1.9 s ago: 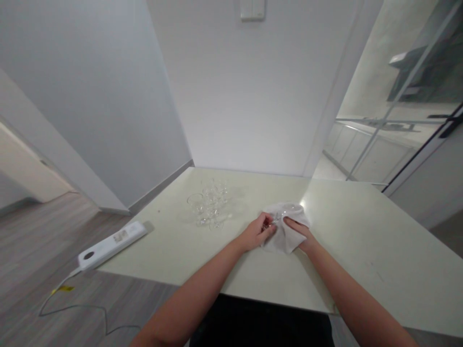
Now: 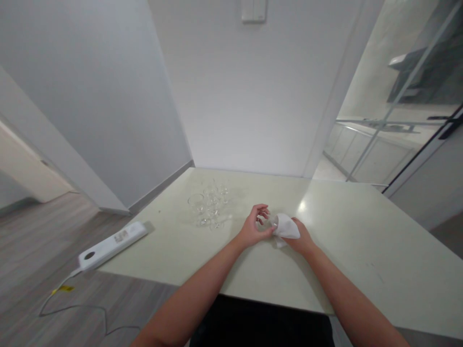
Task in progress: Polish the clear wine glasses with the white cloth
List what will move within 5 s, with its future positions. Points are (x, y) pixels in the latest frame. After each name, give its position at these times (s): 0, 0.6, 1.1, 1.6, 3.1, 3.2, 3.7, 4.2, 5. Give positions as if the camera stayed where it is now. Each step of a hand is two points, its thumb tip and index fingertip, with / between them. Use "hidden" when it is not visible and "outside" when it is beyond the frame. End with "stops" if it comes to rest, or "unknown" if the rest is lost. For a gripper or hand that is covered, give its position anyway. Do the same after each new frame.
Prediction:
white cloth: (287, 228) (288, 228) (289, 232) (287, 234) (289, 226) (289, 226) (290, 228) (284, 233) (280, 240)
clear wine glass: (272, 224) (273, 224) (274, 227) (274, 224) (272, 212) (272, 212) (270, 214) (265, 212) (309, 194)
left hand: (276, 230)/(268, 208) (278, 230)/(270, 210) (279, 237)/(275, 214) (278, 233)/(273, 212) (271, 219)/(259, 204) (272, 220)/(259, 205) (271, 220)/(258, 205) (265, 213)/(253, 200) (316, 195)/(309, 180)
right hand: (279, 233)/(281, 232) (279, 233)/(281, 232) (273, 239)/(267, 225) (272, 236)/(264, 223) (283, 218)/(280, 214) (283, 218)/(280, 213) (283, 220)/(280, 217) (279, 225)/(275, 222) (271, 233)/(263, 231)

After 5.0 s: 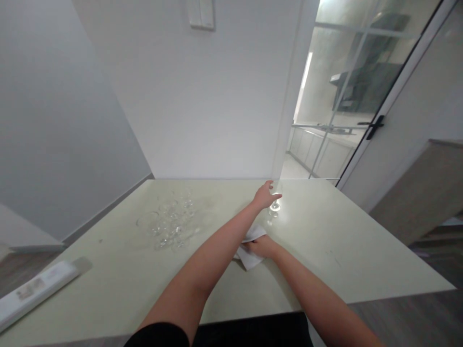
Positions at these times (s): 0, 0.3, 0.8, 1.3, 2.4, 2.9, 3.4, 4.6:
white cloth: (251, 248) (252, 252) (248, 258) (245, 247) (246, 248) (245, 247) (251, 238) (250, 241)
clear wine glass: (172, 232) (172, 232) (172, 232) (172, 232) (175, 236) (188, 239) (235, 228) (233, 232)
left hand: (281, 197)/(274, 183) (285, 199)/(277, 185) (269, 225)/(267, 208) (187, 245)/(179, 244) (191, 237)/(180, 233) (202, 242)/(192, 229) (231, 236)/(232, 214) (218, 226)/(219, 238)
right hand: (242, 242)/(233, 241) (242, 245)/(234, 241) (243, 245)/(237, 235) (245, 251)/(241, 240) (246, 244)/(242, 240) (245, 243)/(242, 240) (247, 231)/(241, 226) (240, 246)/(240, 231)

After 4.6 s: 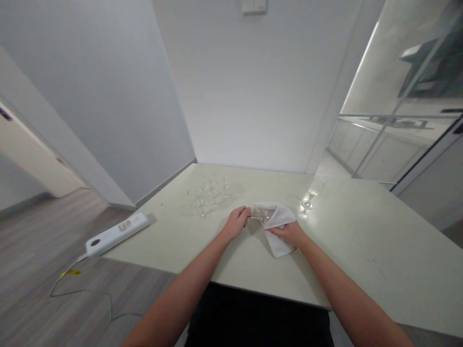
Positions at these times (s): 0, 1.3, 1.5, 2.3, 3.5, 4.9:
white cloth: (279, 227) (280, 235) (278, 227) (281, 217) hidden (277, 219)
clear wine glass: (263, 215) (266, 224) (267, 213) (279, 206) (258, 215) (263, 219)
left hand: (250, 208)/(249, 219) (255, 215)/(253, 217) (251, 210)/(248, 210) (263, 224)/(262, 228) (262, 217)/(255, 207) (263, 226)/(262, 207)
right hand: (268, 230)/(269, 217) (272, 218)/(271, 217) (277, 214)/(276, 209) (279, 208)/(279, 202) unknown

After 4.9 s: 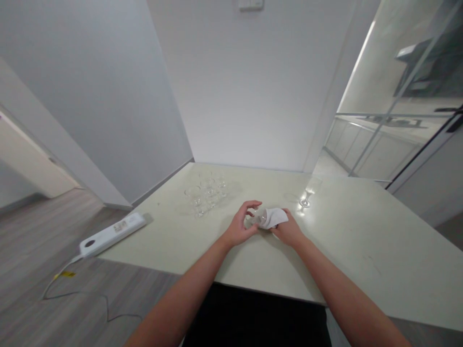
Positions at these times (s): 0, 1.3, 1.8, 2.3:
left hand: (261, 224)/(260, 206) (259, 220)/(254, 202) stops
right hand: (270, 224)/(264, 219) (275, 222)/(267, 210) (279, 203)/(267, 209) (277, 203)/(263, 210)

